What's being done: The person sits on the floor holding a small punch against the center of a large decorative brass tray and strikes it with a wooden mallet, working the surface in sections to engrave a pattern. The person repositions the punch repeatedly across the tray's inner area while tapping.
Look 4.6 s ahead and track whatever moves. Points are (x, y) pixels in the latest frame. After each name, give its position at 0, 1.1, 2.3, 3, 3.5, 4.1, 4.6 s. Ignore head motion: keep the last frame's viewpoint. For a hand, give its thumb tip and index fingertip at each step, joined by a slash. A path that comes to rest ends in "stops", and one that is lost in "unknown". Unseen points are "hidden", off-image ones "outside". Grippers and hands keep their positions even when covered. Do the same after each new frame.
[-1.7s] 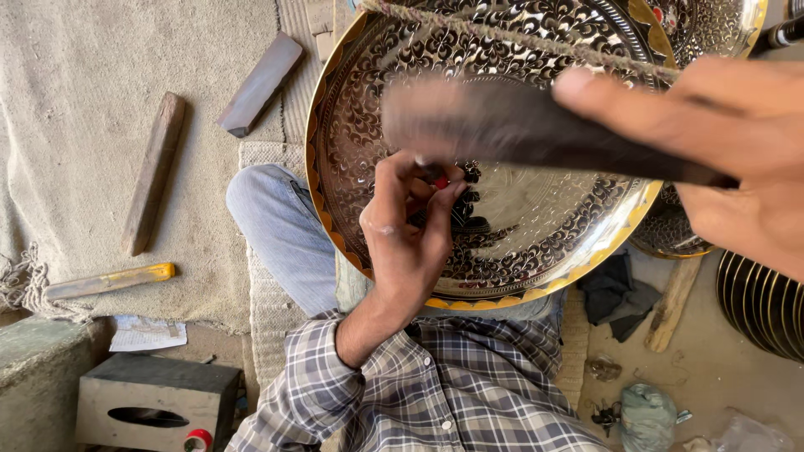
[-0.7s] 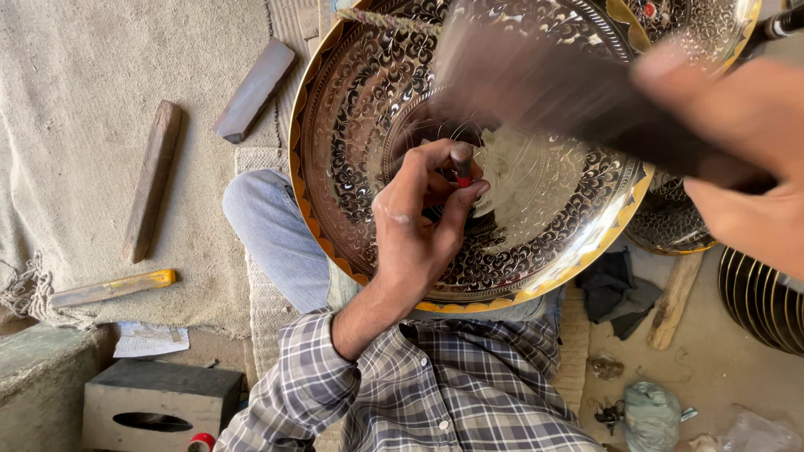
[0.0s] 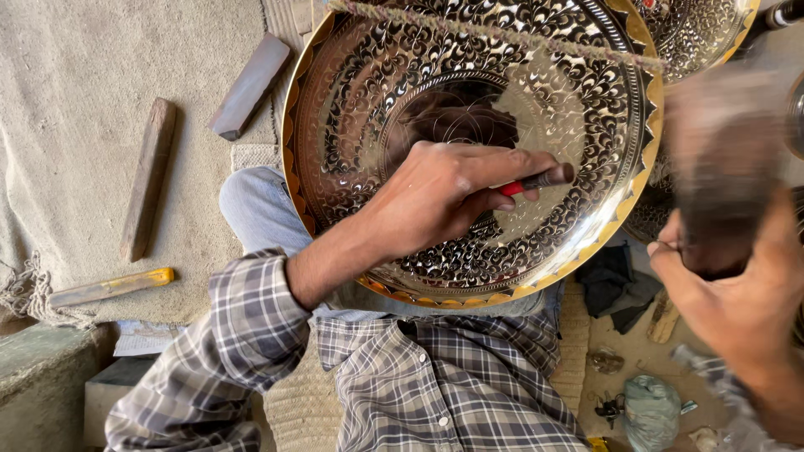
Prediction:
small metal punch with red band: (525, 185) (465, 169) (517, 209) (467, 166) (468, 177) (430, 183) (427, 150)
dark wooden mallet: (724, 176) (630, 183) (742, 270) (632, 208) (592, 147) (544, 131) (684, 132)
left hand: (506, 198)/(552, 164) (472, 185)/(462, 139) (491, 214)/(547, 197) (470, 180)/(483, 137) (467, 187)/(471, 157) (448, 186)/(424, 170) (445, 160)/(425, 126)
right hand: (665, 242)/(727, 174) (646, 229)/(695, 185) (651, 281)/(769, 254) (635, 254)/(685, 208) (672, 202)/(664, 169) (663, 174)/(585, 100) (656, 241)/(629, 149)

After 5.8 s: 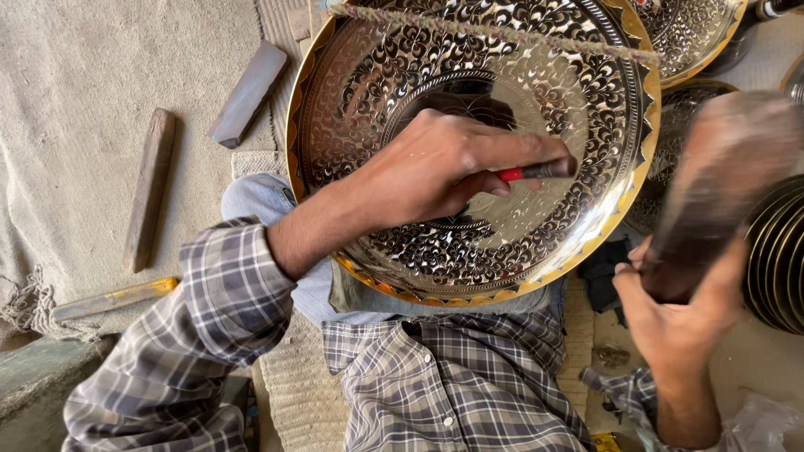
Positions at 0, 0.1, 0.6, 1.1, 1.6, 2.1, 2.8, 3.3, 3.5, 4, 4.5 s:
small metal punch with red band: (524, 172) (528, 180) (528, 205) (521, 174) (521, 190) (515, 223) (517, 182) (488, 153) (482, 151) (435, 158) (392, 160)
dark wooden mallet: (712, 195) (635, 213) (711, 271) (684, 223) (678, 232) (614, 261) (714, 280) (737, 145) (602, 137) (567, 98) (528, 98)
left hand: (504, 185)/(565, 148) (507, 189)/(573, 162) (503, 217)/(581, 199) (494, 190)/(563, 147) (500, 204)/(567, 175) (505, 228)/(565, 223) (493, 195)/(557, 167) (473, 164)/(508, 117) (467, 165)/(491, 117) (444, 166)/(431, 141) (422, 162)/(381, 152)
right hand: (624, 263)/(689, 220) (614, 268)/(678, 227) (598, 275)/(684, 268) (607, 271)/(715, 240) (602, 273)/(667, 242) (591, 284)/(671, 276) (640, 267)/(743, 241) (667, 219)/(692, 208) (673, 208)/(688, 162) (702, 148)/(636, 91) (660, 108)/(570, 75)

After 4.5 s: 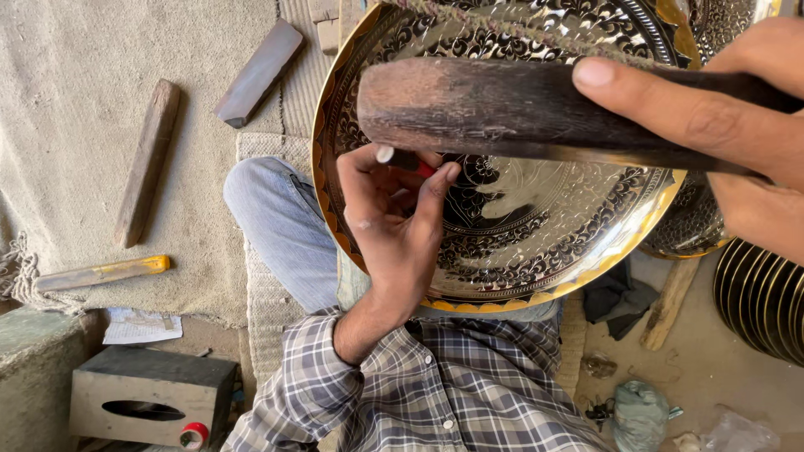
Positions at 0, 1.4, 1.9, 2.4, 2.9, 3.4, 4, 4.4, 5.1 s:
small metal punch with red band: (413, 163) (433, 176) (466, 144) (518, 180) (522, 182) (505, 162) (468, 149) (528, 198) (531, 223)
dark wooden mallet: (559, 113) (563, 128) (627, 133) (671, 218) (705, 222) (656, 178) (605, 155) (681, 243) (604, 263)
left hand: (444, 168)/(403, 154) (455, 169)/(420, 169) (483, 157)/(478, 105) (498, 189)/(557, 152) (502, 197)/(565, 158) (491, 181)/(534, 126) (474, 167)/(483, 111) (506, 205)/(568, 180) (509, 233)/(580, 220)
right hand: (690, 137)/(609, 96) (711, 131)/(607, 98) (719, 184)/(687, 102) (630, 270)/(710, 228) (655, 269)/(735, 235) (655, 246)/(713, 165) (673, 220)/(691, 134) (621, 284)/(722, 258) (586, 309)/(653, 287)

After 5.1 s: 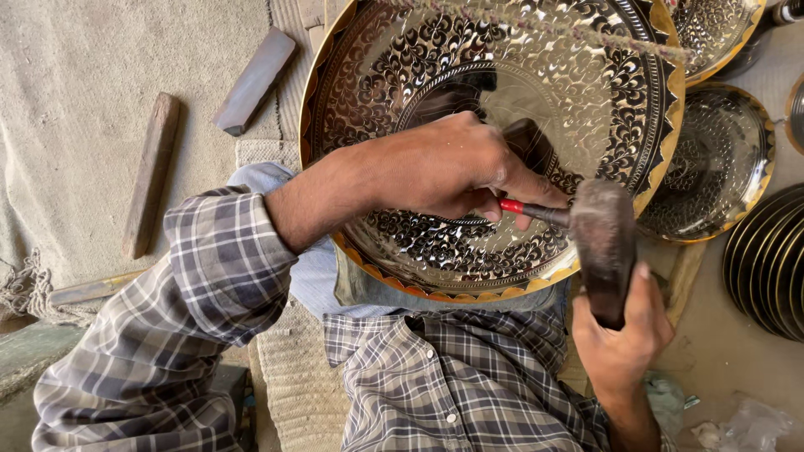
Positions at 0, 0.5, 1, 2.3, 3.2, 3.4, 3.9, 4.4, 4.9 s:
small metal punch with red band: (525, 210) (527, 197) (525, 205) (400, 134) (543, 134) (547, 138) (556, 147) (570, 153) (576, 181)
dark wooden mallet: (604, 249) (651, 260) (643, 256) (683, 114) (762, 249) (786, 241) (695, 137) (748, 137) (734, 188)
left hand: (505, 221)/(573, 203) (504, 213)/(576, 183) (503, 210)/(570, 196) (430, 148)/(397, 102) (550, 157)/(557, 101) (548, 160)/(562, 105) (546, 164)/(573, 106) (555, 176)/(598, 122) (552, 190)/(621, 153)
right hand: (589, 296)/(653, 269) (590, 293)/(680, 271) (607, 294)/(673, 272) (681, 206)/(750, 106) (672, 247)/(751, 215) (718, 235)/(741, 240) (732, 220)/(749, 160) (705, 228)/(760, 146) (687, 253)/(757, 194)

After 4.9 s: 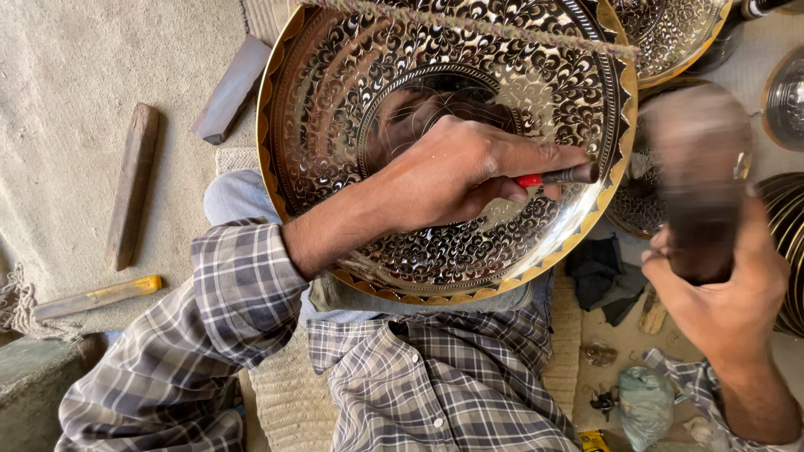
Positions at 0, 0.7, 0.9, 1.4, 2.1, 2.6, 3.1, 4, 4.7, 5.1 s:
small metal punch with red band: (543, 180) (522, 159) (527, 170) (539, 200) (535, 238) (526, 173) (491, 158) (535, 205) (531, 214) (503, 173)
dark wooden mallet: (700, 182) (770, 228) (714, 163) (694, 224) (621, 276) (733, 262) (661, 117) (629, 244) (611, 247) (609, 184)
left hand: (520, 189)/(583, 151) (516, 185)/(544, 123) (518, 191)/(550, 140) (522, 208)/(582, 182) (516, 239)/(580, 243) (518, 192)/(561, 140) (492, 174)/(502, 129) (512, 214)/(574, 191) (511, 222)/(577, 207) (486, 181)/(524, 144)
right hand: (659, 248)/(721, 187) (681, 245)/(730, 196) (670, 248)/(717, 188) (630, 271)/(706, 232) (595, 281)/(664, 278) (649, 253)/(747, 226) (687, 216)/(692, 127) (589, 278)/(659, 245) (601, 284)/(657, 263) (647, 241)/(695, 176)

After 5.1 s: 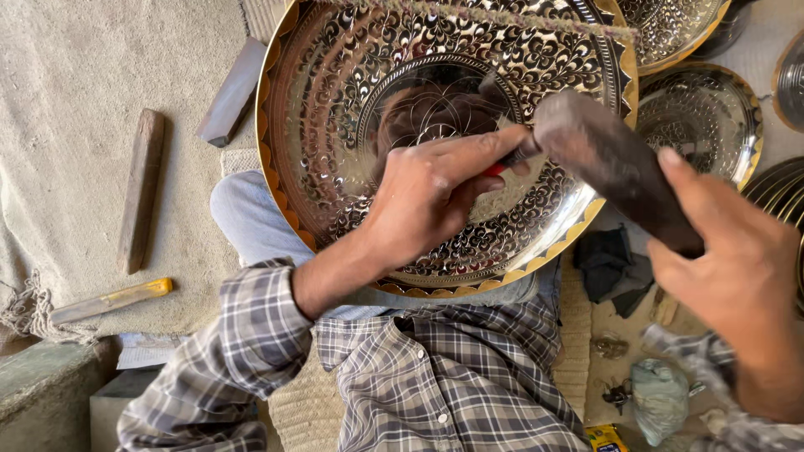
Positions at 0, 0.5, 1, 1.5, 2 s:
small metal punch with red band: (505, 162) (467, 159) (458, 161) (515, 166) (533, 185)
dark wooden mallet: (616, 169) (619, 107) (595, 139) (767, 238) (676, 186)
left hand: (488, 171)/(525, 131) (473, 170)/(472, 125) (474, 172)/(458, 138) (502, 183)/(536, 135) (515, 202)/(567, 167)
right hand: (656, 226)/(703, 158) (682, 185)/(677, 79) (694, 187)/(637, 108) (706, 231)/(733, 215) (649, 244)/(722, 183)

